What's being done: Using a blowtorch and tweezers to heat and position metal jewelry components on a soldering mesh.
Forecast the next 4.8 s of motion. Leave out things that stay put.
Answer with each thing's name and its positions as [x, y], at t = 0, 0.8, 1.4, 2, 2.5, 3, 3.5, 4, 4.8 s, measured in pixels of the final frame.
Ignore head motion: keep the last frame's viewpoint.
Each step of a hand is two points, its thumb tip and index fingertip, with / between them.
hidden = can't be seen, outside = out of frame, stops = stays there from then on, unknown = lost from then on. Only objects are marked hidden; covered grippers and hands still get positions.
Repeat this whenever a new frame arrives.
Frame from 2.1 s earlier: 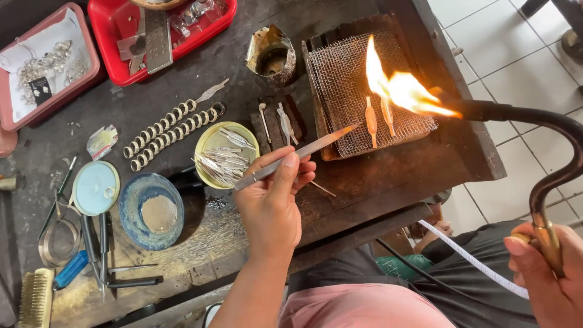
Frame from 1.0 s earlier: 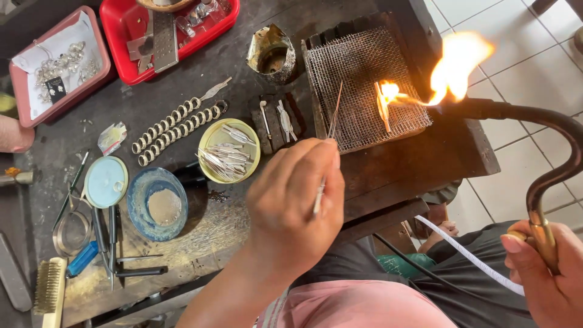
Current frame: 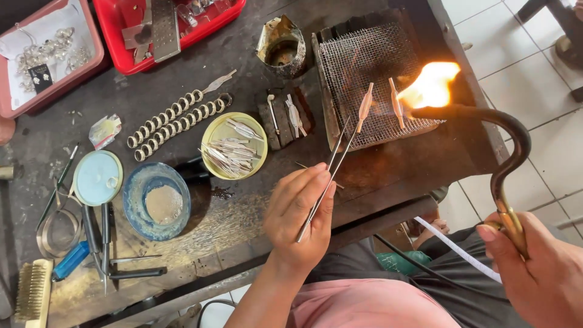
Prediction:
curved black and brass blowtorch: [518, 132] outside outside outside outside [502, 146] [512, 142] [523, 141] [565, 117]
long steel tweezers: [326, 182] [345, 157] [372, 144] [388, 147] [366, 141] [323, 161] [330, 191] [333, 190] [311, 197]
leaf-shaped silver jewelry piece: [365, 107] [365, 107] [389, 108] [386, 107] [371, 107] stops
left hand: [333, 186]/[329, 177] [353, 154]/[350, 144] [379, 138]/[381, 129] [393, 139]/[398, 134] [373, 132]/[373, 128] [328, 159]/[321, 151] [334, 195]/[332, 186] [340, 195]/[337, 187] [315, 204]/[308, 194]
right hand: [490, 229]/[490, 231] [516, 220]/[515, 222] [526, 222]/[522, 228] [527, 225]/[524, 227] [526, 227]/[524, 227] [493, 235]/[499, 236] [489, 235]/[493, 235] [493, 239]/[496, 237] [518, 227]/[521, 224]

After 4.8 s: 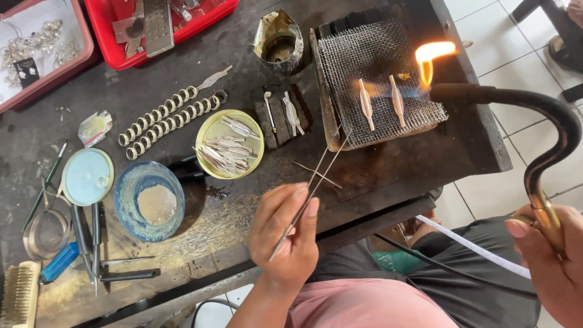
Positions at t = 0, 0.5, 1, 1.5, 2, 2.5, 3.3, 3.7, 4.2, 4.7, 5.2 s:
curved black and brass blowtorch: [563, 117] [517, 102] [494, 94] [514, 150] [508, 141] [521, 130] [537, 137] [528, 136] [551, 110] [545, 103] [548, 84]
long steel tweezers: [309, 197] [254, 213] [256, 197] [265, 167] [286, 138] [288, 137] [291, 138] [289, 138] [230, 111] [253, 66] [234, 62]
thin solder wire strip: [318, 174] [318, 174] [318, 174] [324, 118] [344, 84] [346, 81] [347, 80] [346, 81] [272, 37] [280, 25] [262, 12]
left hand: [313, 203]/[305, 194] [248, 220]/[244, 212] [252, 197]/[254, 193] [260, 175]/[259, 165] [283, 145]/[279, 136] [285, 146]/[280, 136] [288, 147]/[285, 138] [287, 147]/[285, 138] [236, 112]/[231, 101] [263, 61]/[259, 51] [239, 59]/[237, 53]

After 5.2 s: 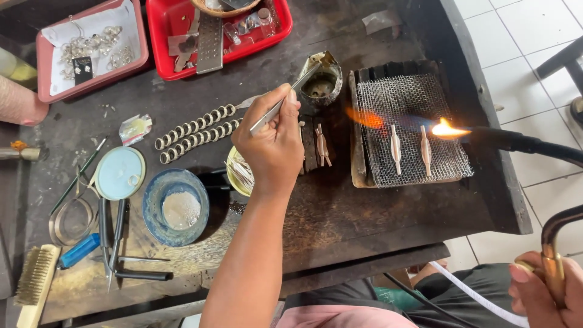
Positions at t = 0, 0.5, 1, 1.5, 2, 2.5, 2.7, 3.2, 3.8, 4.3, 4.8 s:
curved black and brass blowtorch: [572, 157] [569, 203] [572, 209] [567, 210] outside [554, 226] [571, 212] [528, 177] [561, 181] [550, 185] [543, 174]
long steel tweezers: [285, 98] [293, 143] [339, 185] [324, 181] [311, 204] [313, 204] [312, 201] [310, 204] [311, 205] stops
thin solder wire strip: [318, 60] [360, 104] [397, 132] [388, 133] [370, 164] [371, 167] [369, 163] [371, 166] [371, 168] stops
left hand: [290, 97]/[289, 91] [292, 145]/[294, 137] [339, 186]/[341, 179] [328, 183]/[328, 174] [307, 215]/[300, 206] [306, 215]/[300, 206] [305, 212]/[299, 204] [306, 215]/[299, 207] [307, 216]/[302, 208] stops
right hand: [517, 266]/[516, 269] [520, 289]/[521, 286] [512, 288]/[517, 287] [515, 293]/[517, 293] [538, 306]/[545, 301] [528, 303]/[537, 296] [531, 296]/[541, 288] [519, 268]/[523, 267] [557, 274]/[561, 262] [541, 277]/[546, 275] [531, 271]/[537, 277]

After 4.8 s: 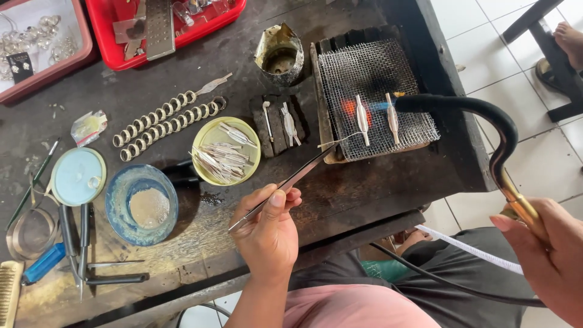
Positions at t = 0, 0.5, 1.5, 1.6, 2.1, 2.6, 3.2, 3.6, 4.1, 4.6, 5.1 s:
curved black and brass blowtorch: [506, 127] [518, 128] [519, 141] [517, 161] [516, 173] [505, 136] [537, 167] [535, 169] [511, 153] [525, 177] [528, 178]
left hand: [280, 198]/[272, 192] [282, 198]/[274, 191] [283, 197]/[275, 188] [283, 197]/[275, 188] [284, 197]/[277, 190] [282, 199]/[274, 191] [284, 198]/[277, 192] [285, 199]/[278, 193] [287, 200]/[280, 194] [291, 198]/[285, 191] [291, 198]/[283, 191]
right hand: [499, 222]/[506, 228] [499, 226]/[503, 229] [493, 230]/[498, 231] [494, 240]/[500, 243] [496, 252]/[504, 246] [489, 226]/[494, 225] [497, 250]/[505, 243] [499, 250]/[506, 243] [486, 233]/[494, 230] [493, 255]/[500, 249] [492, 255]/[501, 243]

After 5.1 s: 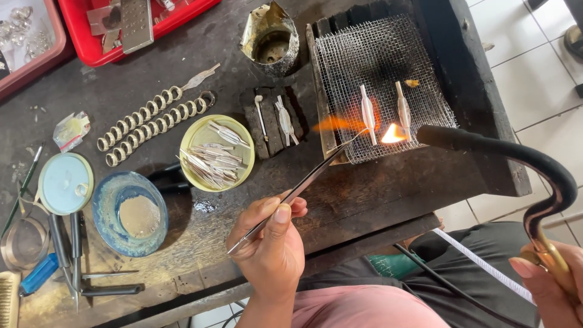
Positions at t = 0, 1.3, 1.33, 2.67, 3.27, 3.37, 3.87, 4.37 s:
curved black and brass blowtorch: [562, 179] [553, 192] [553, 191] hidden [542, 85] [545, 77] [571, 115] [562, 126]
long steel tweezers: [286, 200] [272, 194] [272, 193] [229, 80] [265, 166] [266, 165] [273, 167] [278, 167]
thin solder wire strip: [346, 143] [333, 133] [333, 132] [262, 33] [330, 101] [328, 101] [330, 97] [333, 100]
left hand: [286, 212]/[277, 206] [272, 204]/[262, 198] [271, 203]/[262, 197] [238, 76]/[233, 68] [257, 171]/[254, 168] [261, 172]/[258, 170] [270, 176]/[266, 172] [277, 174]/[271, 170]

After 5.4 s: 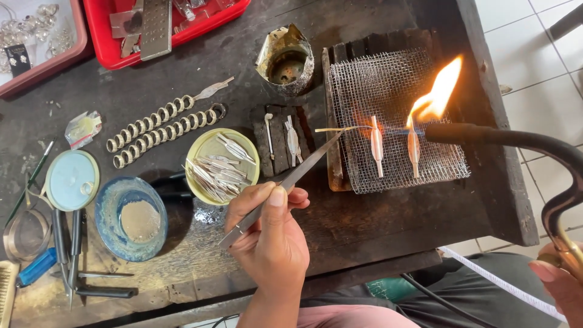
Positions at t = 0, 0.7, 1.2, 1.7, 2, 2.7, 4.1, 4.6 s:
curved black and brass blowtorch: [574, 159] [568, 178] outside [570, 224] [578, 224] outside outside [580, 156]
long steel tweezers: [281, 190] [275, 195] [282, 214] [287, 234] [289, 231] [280, 229] [293, 199] [289, 199]
thin solder wire strip: [342, 129] [335, 134] [340, 150] [348, 173] [347, 172] [341, 167] [350, 134] [345, 134]
left hand: [279, 197]/[273, 191] [271, 204]/[266, 200] [281, 224]/[274, 220] [287, 241]/[279, 240] [288, 242]/[281, 239] [278, 240]/[267, 238] [293, 205]/[288, 198] [287, 208]/[282, 202]
right hand: [537, 264]/[544, 275] [545, 266]/[550, 269] [545, 273]/[561, 285] [537, 305]/[543, 303] [535, 305]/[540, 306] [551, 303]/[573, 317] [537, 276]/[540, 287] [541, 278]/[544, 281]

